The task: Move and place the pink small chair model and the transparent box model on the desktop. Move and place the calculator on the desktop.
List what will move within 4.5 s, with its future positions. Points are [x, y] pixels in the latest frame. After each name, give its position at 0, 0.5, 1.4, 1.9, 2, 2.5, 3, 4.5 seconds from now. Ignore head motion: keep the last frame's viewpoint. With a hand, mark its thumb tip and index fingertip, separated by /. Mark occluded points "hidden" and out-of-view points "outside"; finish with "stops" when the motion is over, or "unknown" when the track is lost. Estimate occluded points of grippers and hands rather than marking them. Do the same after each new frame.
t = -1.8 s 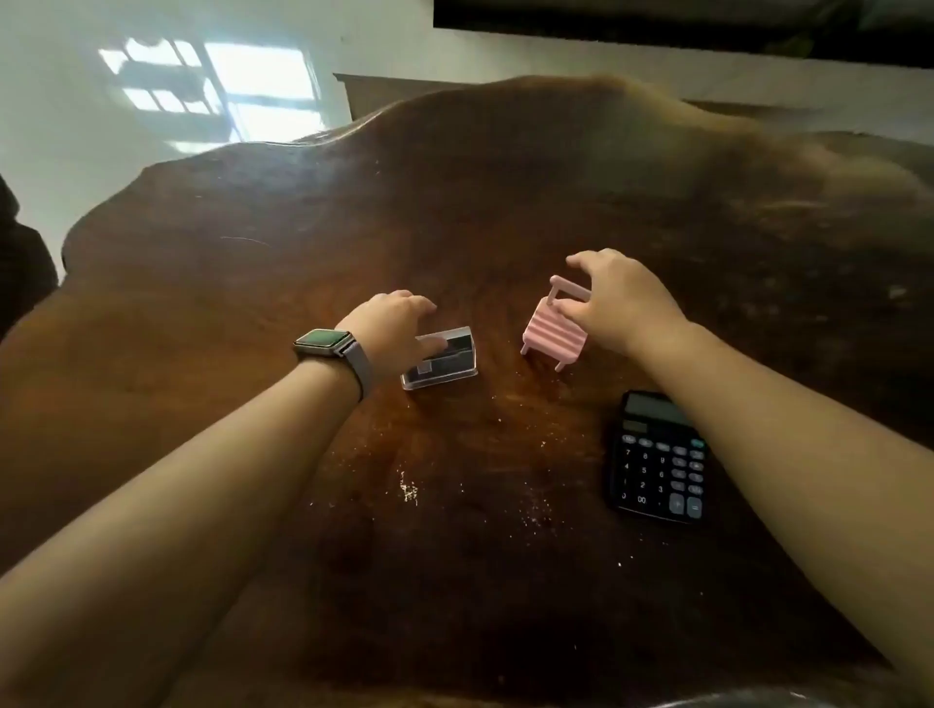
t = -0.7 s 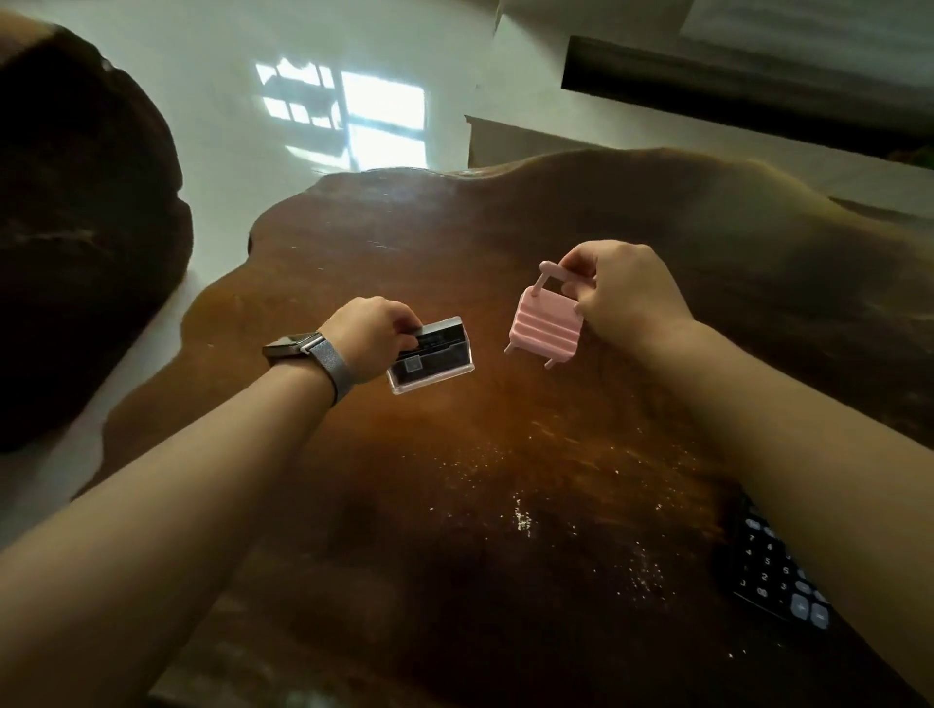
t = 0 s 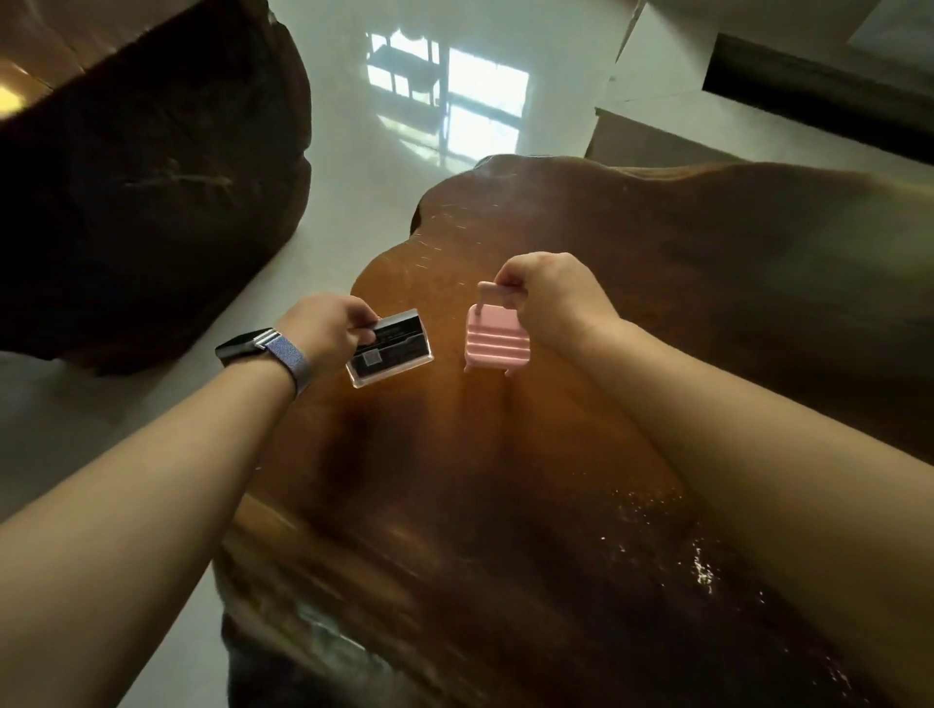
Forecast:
pink miniature chair: [498, 331] [474, 339] stops
black calculator: outside outside outside outside outside outside outside [548, 342]
left hand: [368, 332]/[374, 323] [364, 338]/[362, 323] [776, 530]/[758, 457] [881, 635]/[847, 553] [885, 636]/[847, 558] [884, 623]/[840, 556] [820, 568]/[776, 505] [465, 408]/[436, 374]
right hand: [516, 292]/[497, 286] [485, 306]/[473, 272] outside outside outside outside outside [561, 284]/[547, 282]

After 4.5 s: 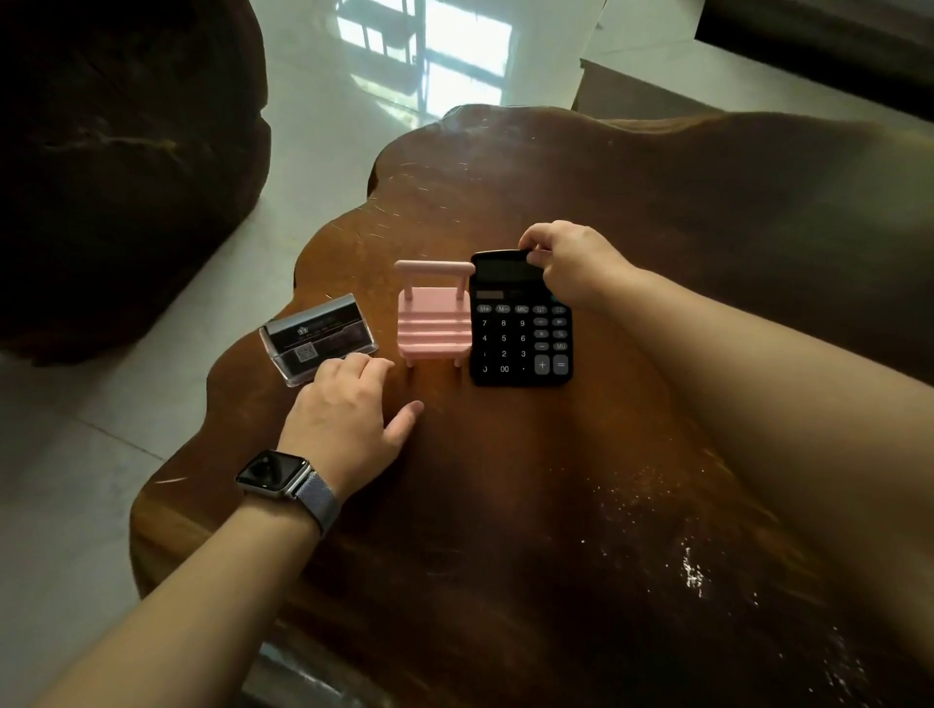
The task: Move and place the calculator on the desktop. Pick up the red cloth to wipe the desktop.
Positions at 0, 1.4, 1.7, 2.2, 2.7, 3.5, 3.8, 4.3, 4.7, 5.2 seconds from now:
red cloth: hidden hidden hidden hidden hidden hidden outside outside [572, 538] [565, 538]
left hand: [422, 400]/[390, 360] outside unknown
right hand: [535, 251]/[519, 250] outside unknown

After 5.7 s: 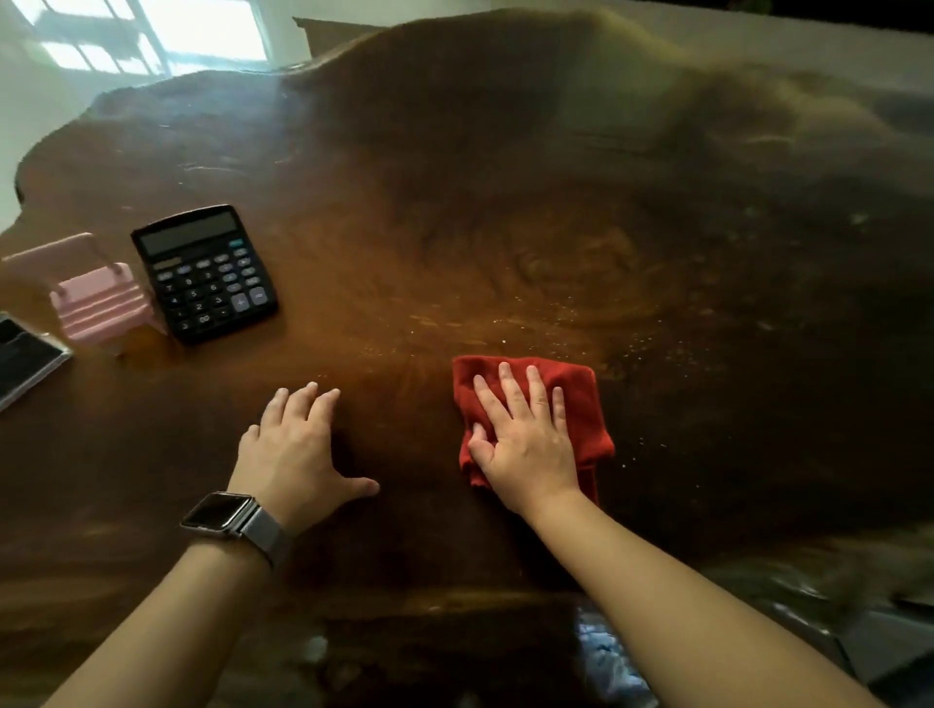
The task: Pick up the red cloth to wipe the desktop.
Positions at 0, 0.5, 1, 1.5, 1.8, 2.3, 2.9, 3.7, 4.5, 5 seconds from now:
red cloth: [531, 420] [779, 464] [642, 349] [388, 363] [348, 380] [500, 311] [756, 327] [668, 330] [862, 572] [757, 387]
left hand: [381, 482]/[334, 380] [549, 434]/[524, 357] [410, 442]/[347, 357] [246, 454]/[189, 395] [266, 437]/[221, 373] [443, 354]/[418, 299] [589, 325]/[565, 278] [583, 342]/[558, 291] [738, 425]/[727, 366] [664, 375]/[646, 317]
right hand: [476, 426]/[482, 376] [722, 436]/[738, 411] [592, 325]/[607, 304] [316, 376]/[322, 334] [282, 408]/[276, 365] [452, 312]/[449, 281] [718, 303]/[720, 289] [624, 318]/[621, 298] [846, 567]/[861, 544] [742, 382]/[749, 353]

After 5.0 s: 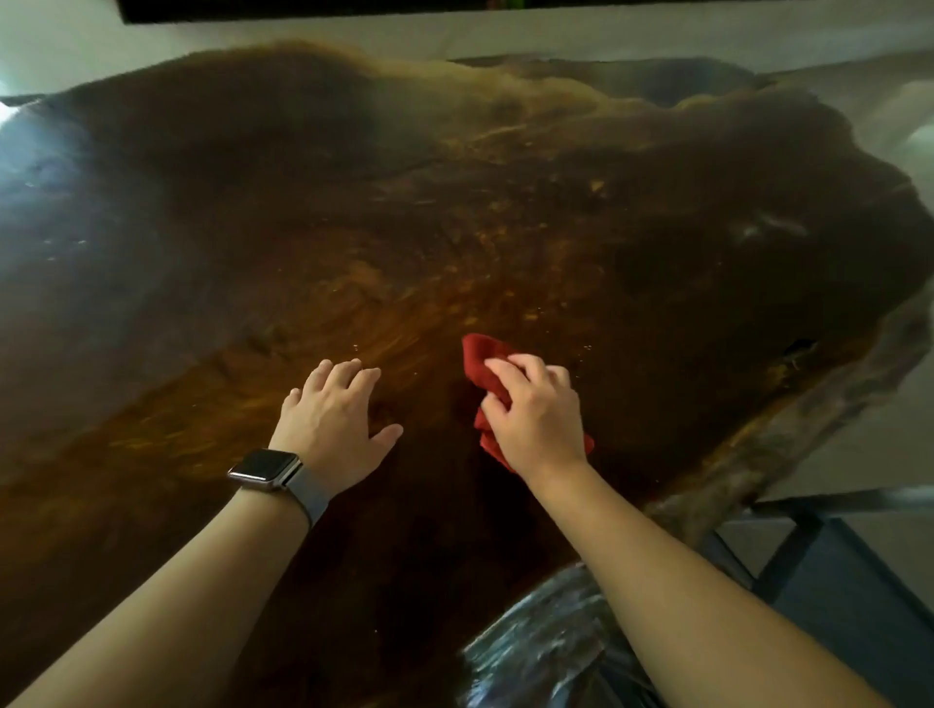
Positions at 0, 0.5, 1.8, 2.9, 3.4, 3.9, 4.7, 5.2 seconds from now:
red cloth: [504, 397] [378, 367] [460, 438] outside outside [340, 383] outside [85, 588]
left hand: [405, 420]/[377, 360] [295, 423]/[246, 365] [236, 547]/[194, 478] outside outside outside outside outside
right hand: [492, 395]/[492, 362] [326, 386]/[319, 353] [455, 420]/[460, 390] outside outside [274, 378]/[287, 353] outside [14, 658]/outside

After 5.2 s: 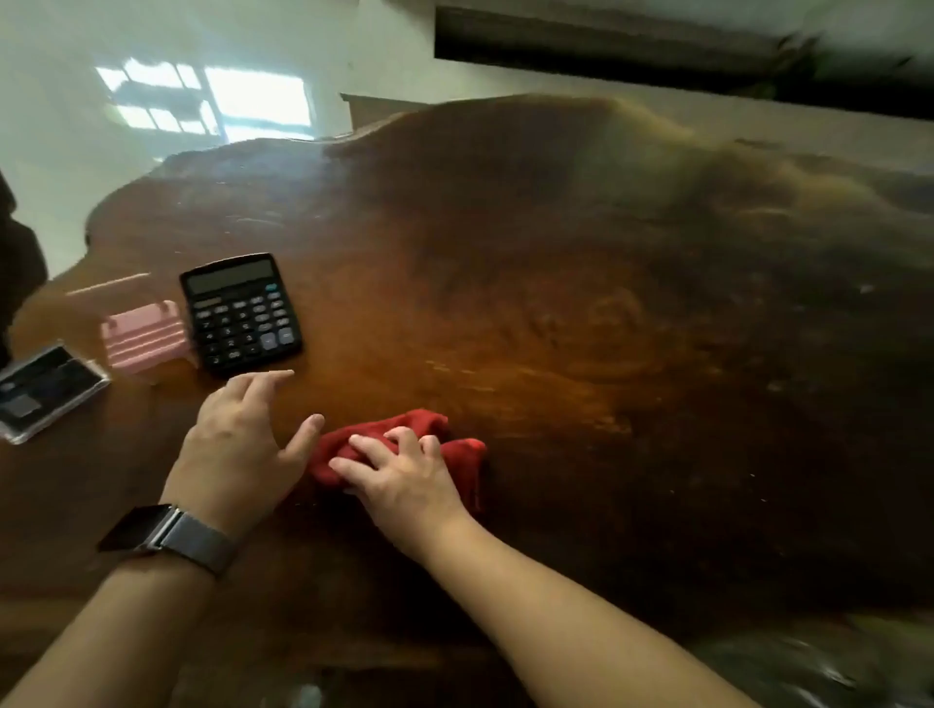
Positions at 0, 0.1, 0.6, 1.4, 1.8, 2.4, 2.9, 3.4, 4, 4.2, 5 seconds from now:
red cloth: [401, 455] [476, 436] [794, 517] [568, 401] [648, 393] [883, 515] outside [663, 392] [804, 514] [854, 590] [720, 377]
left hand: [318, 424]/[288, 377] [380, 418]/[354, 370] [601, 427]/[581, 379] [506, 399]/[487, 346] [592, 407]/[577, 353] [807, 479]/[797, 424] [766, 487]/[752, 424] [535, 457]/[511, 382] [652, 500]/[640, 404] [655, 505]/[642, 405] [510, 456]/[480, 372]
right hand: [356, 482]/[336, 454] [428, 449]/[417, 424] [766, 498]/[774, 479] [537, 402]/[521, 372] [613, 377]/[612, 352] [862, 502]/[868, 485] outside [647, 393]/[640, 368] [787, 519]/[785, 489] [850, 616]/[853, 581] [760, 347]/[760, 338]

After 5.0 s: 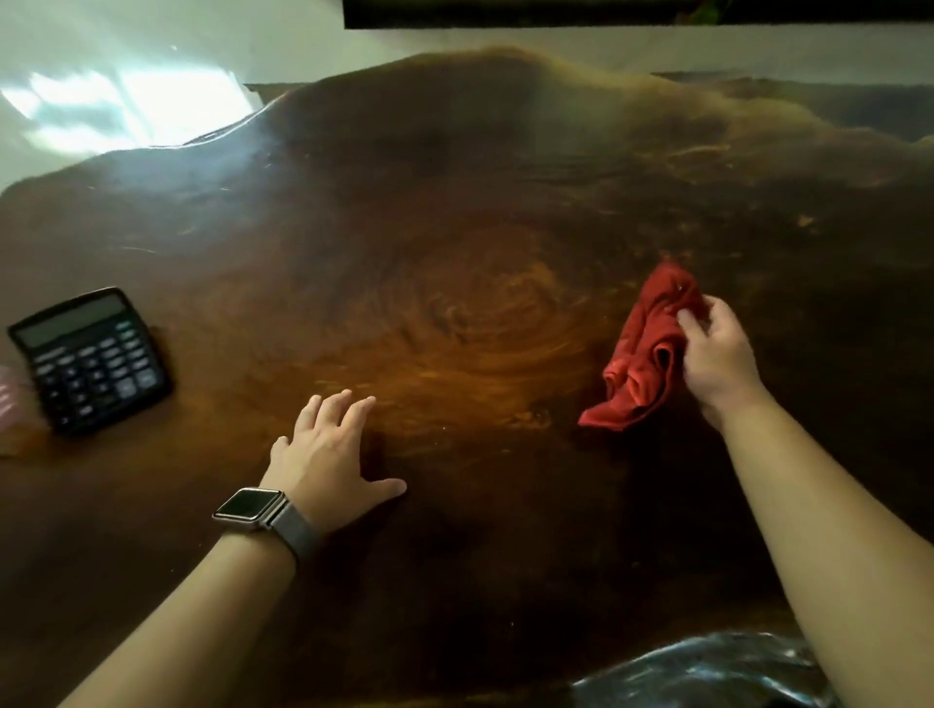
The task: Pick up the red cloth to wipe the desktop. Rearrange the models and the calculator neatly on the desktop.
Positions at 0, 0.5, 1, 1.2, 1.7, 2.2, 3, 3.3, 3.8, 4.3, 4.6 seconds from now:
red cloth: [647, 350] [605, 373] [273, 438] [143, 536] outside [464, 538] [786, 527] [631, 457] [388, 549] [362, 551] [362, 551]
left hand: [408, 480]/[371, 388] [394, 477]/[354, 388] [188, 589]/[128, 502] [67, 686]/[15, 590] outside [349, 570]/[338, 476] [471, 531]/[459, 450] [419, 530]/[404, 452] [305, 533]/[281, 464] outside outside
right hand: [682, 313]/[685, 302] [582, 346]/[595, 325] [262, 473]/[260, 443] [137, 585]/[131, 550] outside [445, 604]/[449, 569] [770, 486]/[817, 448] [604, 456]/[629, 408] [368, 621]/[377, 537] [29, 505]/[30, 445] outside

